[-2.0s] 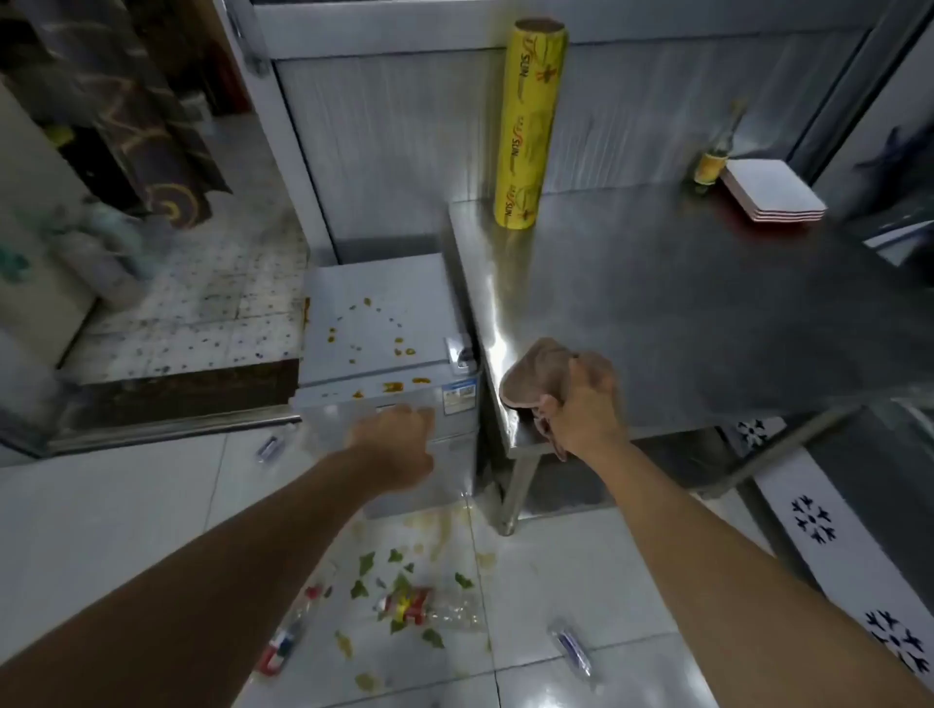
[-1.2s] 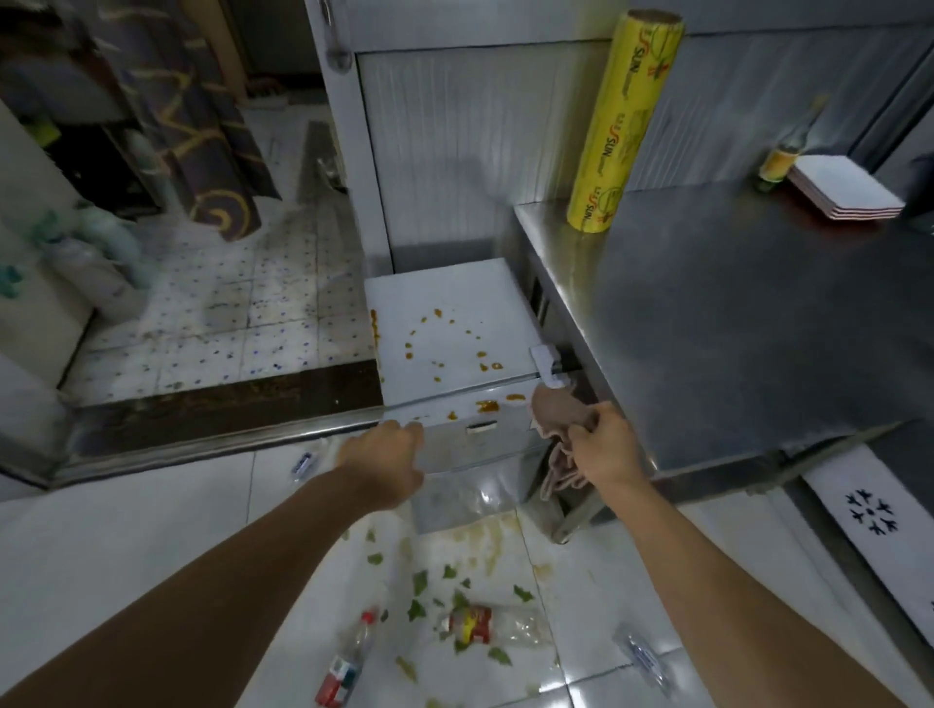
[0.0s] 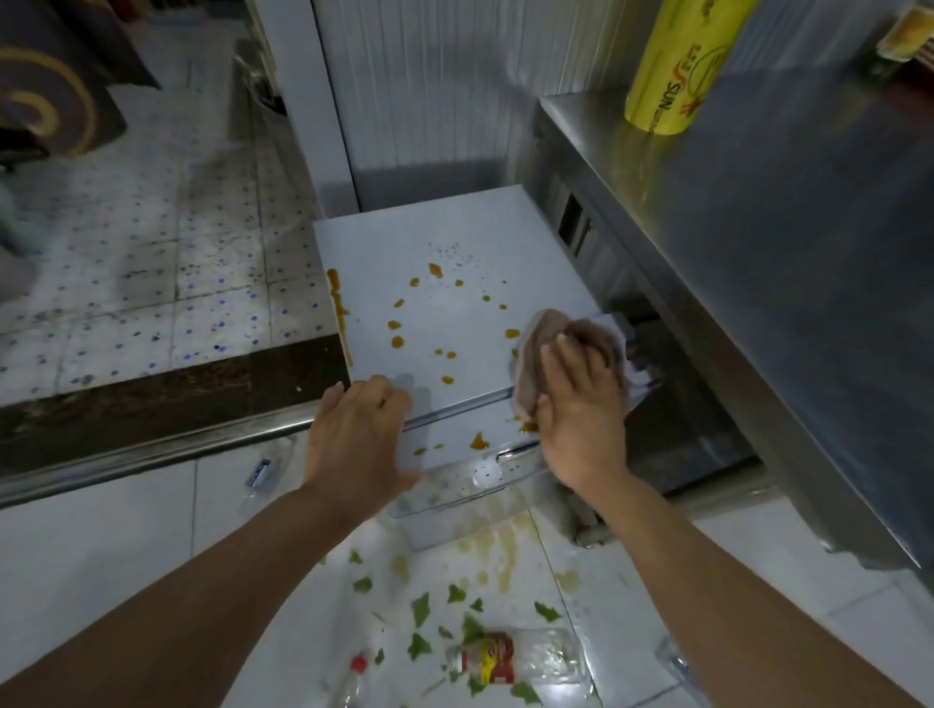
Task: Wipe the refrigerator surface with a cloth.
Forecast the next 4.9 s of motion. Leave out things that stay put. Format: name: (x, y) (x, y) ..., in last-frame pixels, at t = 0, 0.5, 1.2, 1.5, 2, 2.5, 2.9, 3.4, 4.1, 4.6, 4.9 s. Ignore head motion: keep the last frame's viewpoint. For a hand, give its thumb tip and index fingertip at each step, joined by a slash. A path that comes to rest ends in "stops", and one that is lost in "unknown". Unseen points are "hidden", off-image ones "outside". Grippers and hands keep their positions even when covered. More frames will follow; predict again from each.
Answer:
brown cloth: (560, 358) (554, 355) (421, 397) (370, 417) (522, 379) (553, 317) (580, 335) (545, 275) (462, 302) (366, 309) (379, 360)
left hand: (422, 472)/(410, 404) (403, 485)/(399, 395) (316, 517)/(314, 427) (322, 505)/(319, 419) (460, 456)/(447, 367) (491, 417)/(473, 373) (502, 413)/(500, 345) (494, 418)/(496, 350) (384, 448)/(386, 408) (284, 466)/(292, 422) (289, 438)/(302, 386)
right hand: (544, 390)/(550, 346) (534, 383)/(546, 337) (389, 437)/(412, 383) (361, 473)/(363, 428) (505, 414)/(523, 367) (543, 337)/(560, 291) (569, 363)/(586, 323) (528, 293)/(540, 254) (437, 326)/(452, 282) (337, 353)/(336, 297) (357, 410)/(352, 347)

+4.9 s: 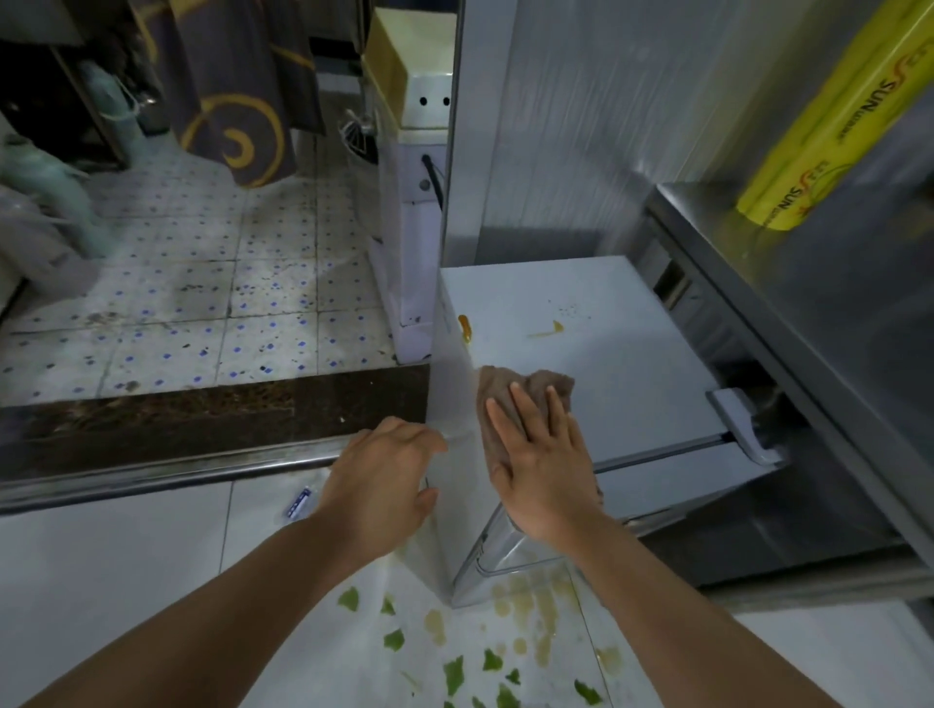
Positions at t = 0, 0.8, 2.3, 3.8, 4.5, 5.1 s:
brown cloth: (520, 409) (486, 310) (543, 274) (605, 315) (646, 322) (589, 271)
left hand: (447, 479)/(457, 428) (433, 333)/(431, 298) (484, 273)/(502, 262) (457, 282)/(469, 260) (457, 282)/(472, 260) (463, 276)/(475, 256)
right hand: (494, 456)/(492, 393) (448, 343)/(455, 289) (537, 265)/(543, 253) (597, 312)/(620, 295) (638, 312)/(666, 299) (582, 256)/(587, 259)

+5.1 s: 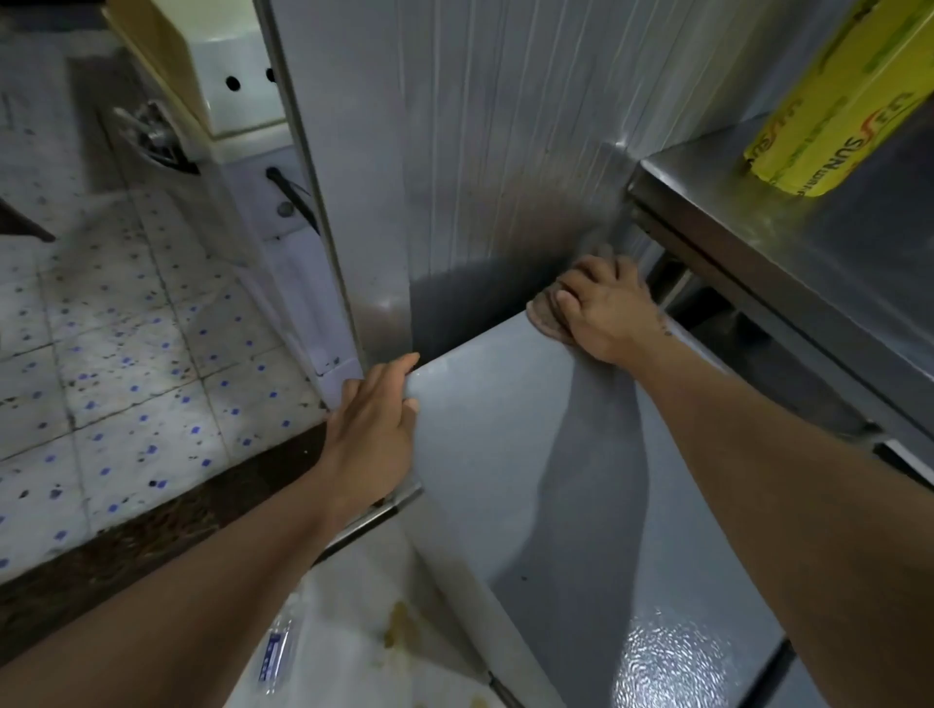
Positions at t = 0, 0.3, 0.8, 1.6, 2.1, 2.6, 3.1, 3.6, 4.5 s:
brown cloth: (572, 302) (478, 362) (435, 421) (706, 411) (818, 553) (860, 534) (780, 664) (702, 691) outside
left hand: (408, 391)/(413, 345) (359, 413)/(365, 403) (333, 463)/(346, 398) (484, 466)/(517, 408) (638, 544)/(676, 482) (644, 538)/(684, 492) (540, 557)/(604, 512) (474, 513)/(524, 486) (528, 614)/(574, 573)
right hand: (560, 289)/(560, 281) (451, 356)/(458, 347) (394, 470)/(387, 397) (695, 420)/(714, 372) (831, 572)/(818, 505) (874, 552)/(891, 498) outside/(770, 610) outside/(693, 624) outside/(706, 696)

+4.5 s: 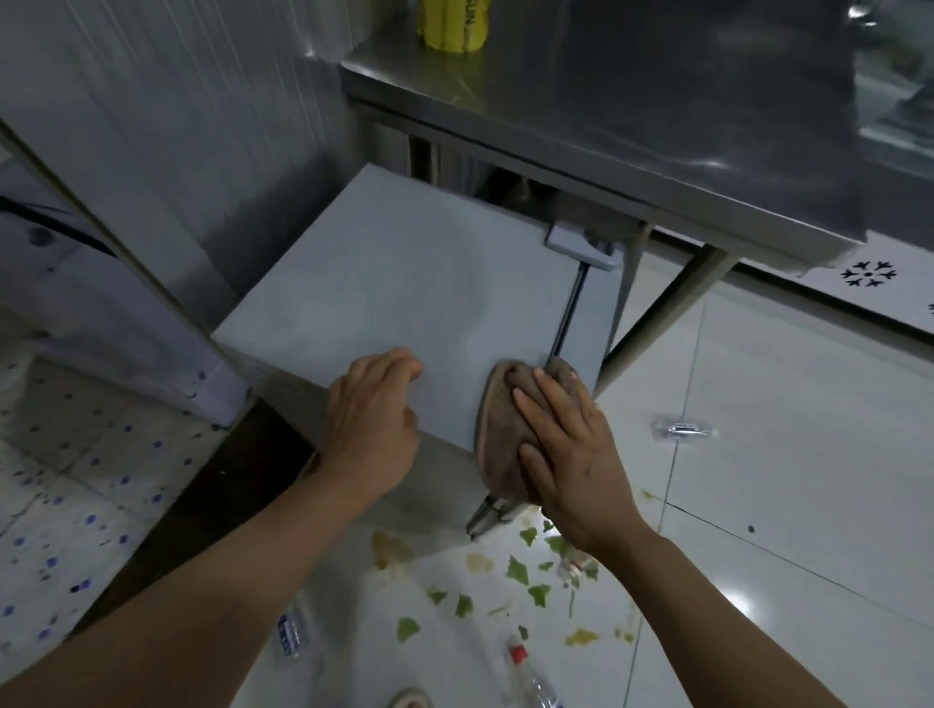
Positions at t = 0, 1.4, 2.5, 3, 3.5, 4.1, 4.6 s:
brown cloth: (522, 423) (533, 441) (482, 470) (437, 438) (390, 424) (333, 395) (309, 383)
left hand: (398, 407)/(417, 369) (408, 423)/(441, 395) (350, 407)/(357, 378) (311, 386)/(313, 352) (313, 395)/(314, 357) (246, 371)/(248, 333) (223, 354)/(213, 327)
right hand: (521, 438)/(515, 387) (523, 466)/(539, 425) (465, 463)/(480, 447) (415, 430)/(426, 405) (374, 420)/(365, 393) (319, 392)/(296, 362) (299, 383)/(273, 353)

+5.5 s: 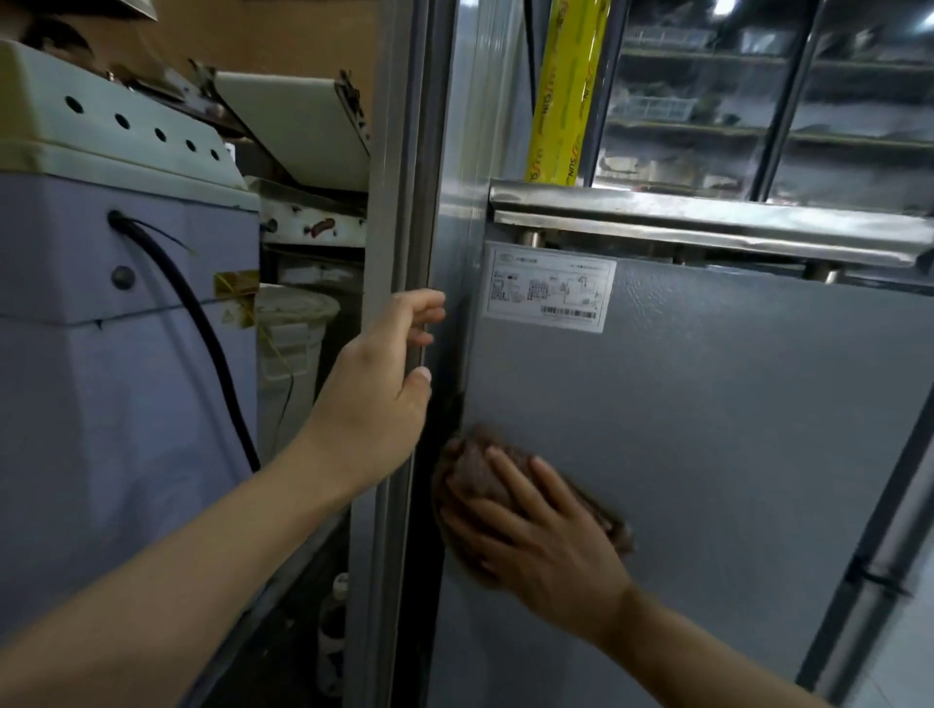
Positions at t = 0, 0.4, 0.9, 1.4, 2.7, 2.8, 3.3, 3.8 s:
brown cloth: (504, 504) (622, 372) (700, 439) (744, 513) (788, 624) (786, 576) (708, 643) (589, 630)
left hand: (424, 365)/(444, 290) (491, 397)/(472, 325) (526, 466)/(468, 395) (523, 466)/(459, 395) (507, 515)/(449, 442) (501, 515)/(445, 446) (490, 523)/(446, 473) (473, 542)/(446, 510)
right hand: (490, 545)/(456, 499) (588, 411)/(569, 346) (676, 471)/(644, 414) (745, 547)/(695, 487) (767, 662)/(750, 599) (749, 607)/(769, 543) (712, 682)/(658, 620) (610, 664)/(552, 619)

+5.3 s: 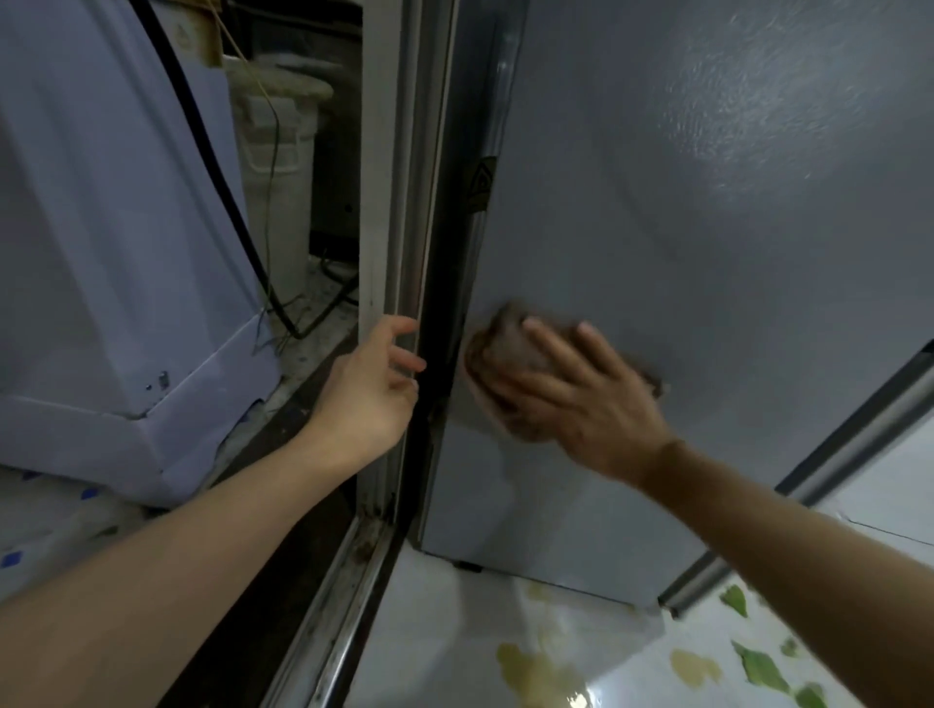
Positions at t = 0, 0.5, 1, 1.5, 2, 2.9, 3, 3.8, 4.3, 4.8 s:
brown cloth: (533, 372) (582, 456) (655, 492) (753, 466) (817, 449) (695, 506) (658, 545) (534, 458) (489, 425) (448, 532)
left hand: (411, 379)/(418, 322) (492, 390)/(461, 345) (509, 378)/(452, 341) (506, 384)/(450, 342) (496, 403)/(443, 373) (478, 426)/(434, 407) (478, 428)/(436, 408) (416, 471)/(441, 430) (383, 464)/(417, 433) (375, 502)/(397, 470)
right hand: (551, 392)/(496, 354) (623, 478)/(557, 448) (698, 526)/(635, 484) (723, 491)/(723, 444) (757, 481)/(801, 423) (701, 537)/(655, 496) (683, 565)/(626, 533) (545, 479)/(512, 446) (493, 445)/(461, 417) (462, 554)/(413, 535)

